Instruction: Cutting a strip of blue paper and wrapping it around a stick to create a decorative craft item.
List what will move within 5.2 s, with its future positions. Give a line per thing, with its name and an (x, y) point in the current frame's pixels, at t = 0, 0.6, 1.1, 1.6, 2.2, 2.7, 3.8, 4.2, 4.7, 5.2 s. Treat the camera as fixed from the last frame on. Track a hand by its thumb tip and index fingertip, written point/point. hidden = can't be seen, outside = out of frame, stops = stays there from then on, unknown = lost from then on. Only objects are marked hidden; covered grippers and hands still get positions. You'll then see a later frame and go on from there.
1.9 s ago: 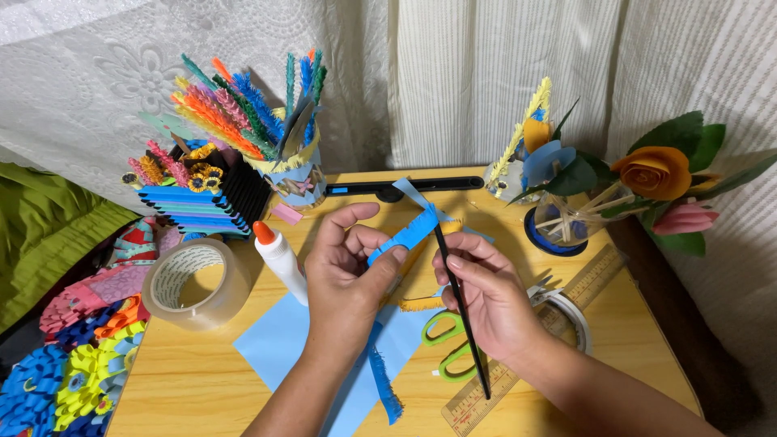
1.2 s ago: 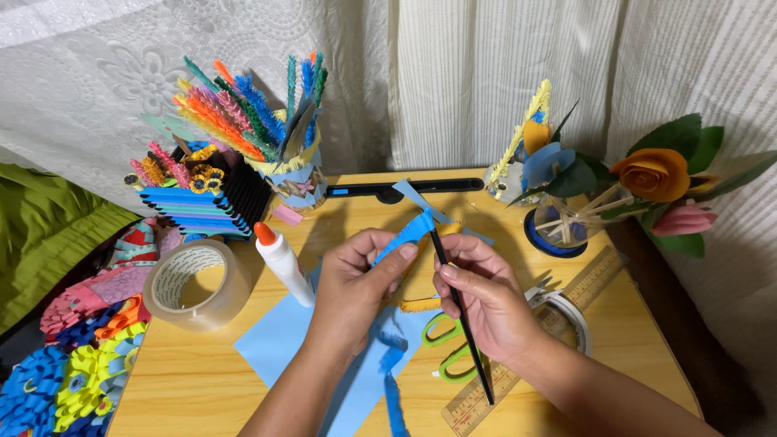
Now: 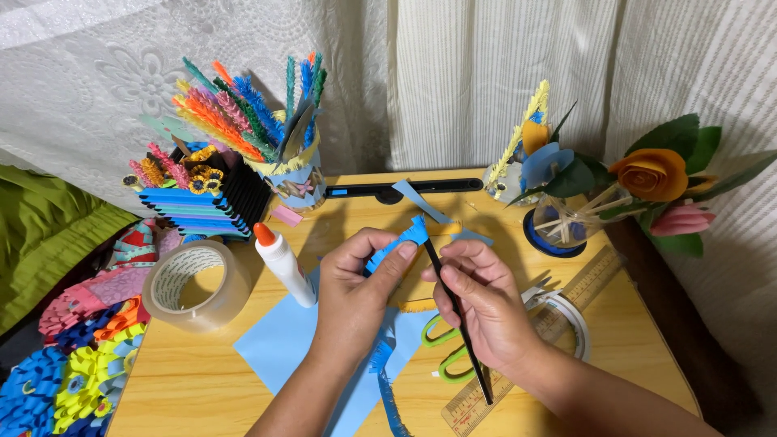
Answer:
thin black stick: (459, 318) (460, 324) (457, 324) (436, 343) (433, 334) (435, 333) (433, 339) (424, 339) (434, 330) (437, 325)
fringed blue paper strip: (380, 259) (383, 261) (384, 262) (377, 262) (376, 264) (379, 255) (378, 256) (375, 261) (392, 246) (386, 254)
left hand: (410, 246)/(407, 256) (417, 247)/(413, 263) (419, 250)/(415, 258) (416, 249)/(407, 263) (410, 245)/(408, 252) (405, 248)/(400, 252) (409, 248)/(397, 260) (409, 253)/(393, 261) (402, 248)/(382, 222) (409, 255)/(387, 214)
right hand: (447, 271)/(446, 256) (443, 277)/(439, 263) (442, 277)/(431, 268) (426, 293)/(416, 276) (419, 303)/(421, 247) (424, 299)/(423, 246) (427, 300)/(430, 235) (422, 304)/(421, 247) (421, 301)/(425, 245) (427, 298)/(430, 242)

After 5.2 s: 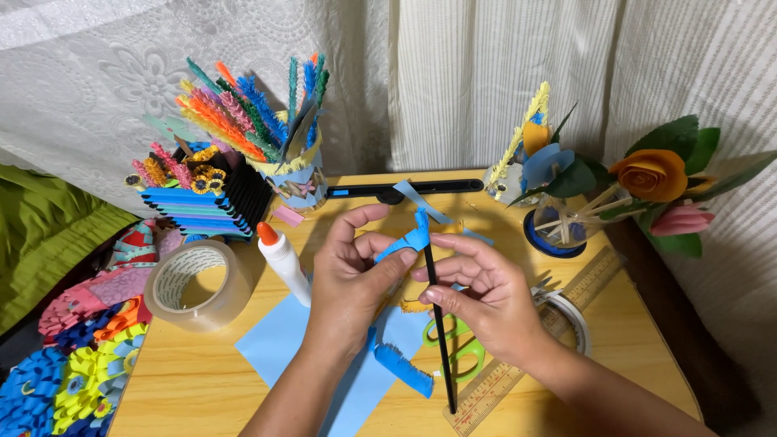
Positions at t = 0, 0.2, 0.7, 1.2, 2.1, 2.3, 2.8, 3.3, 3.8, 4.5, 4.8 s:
left hand: (412, 253)/(390, 212) (409, 252)/(386, 210) (411, 250)/(383, 210) (412, 253)/(383, 213) (410, 248)/(374, 213) (412, 248)/(377, 212) (406, 245)/(369, 201) (406, 245)/(367, 200) (408, 248)/(369, 199) (410, 249)/(370, 201) (417, 248)/(376, 204)
right hand: (429, 296)/(433, 241) (430, 295)/(431, 240) (431, 298)/(430, 238) (434, 301)/(437, 221) (419, 304)/(420, 253) (423, 301)/(423, 246) (429, 291)/(427, 240) (433, 290)/(436, 235) (435, 295)/(433, 221) (432, 288)/(423, 239) (425, 296)/(426, 249)

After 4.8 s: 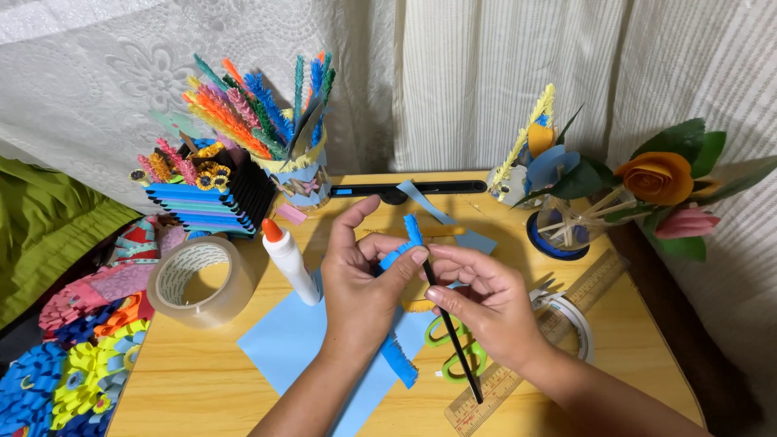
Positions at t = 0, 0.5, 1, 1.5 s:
fringed blue paper strip: (391, 259) (413, 247) (399, 251) (398, 253)
right hand: (430, 297)/(431, 250) (439, 286)/(436, 245) (442, 285)/(441, 231) (444, 282)/(446, 234)

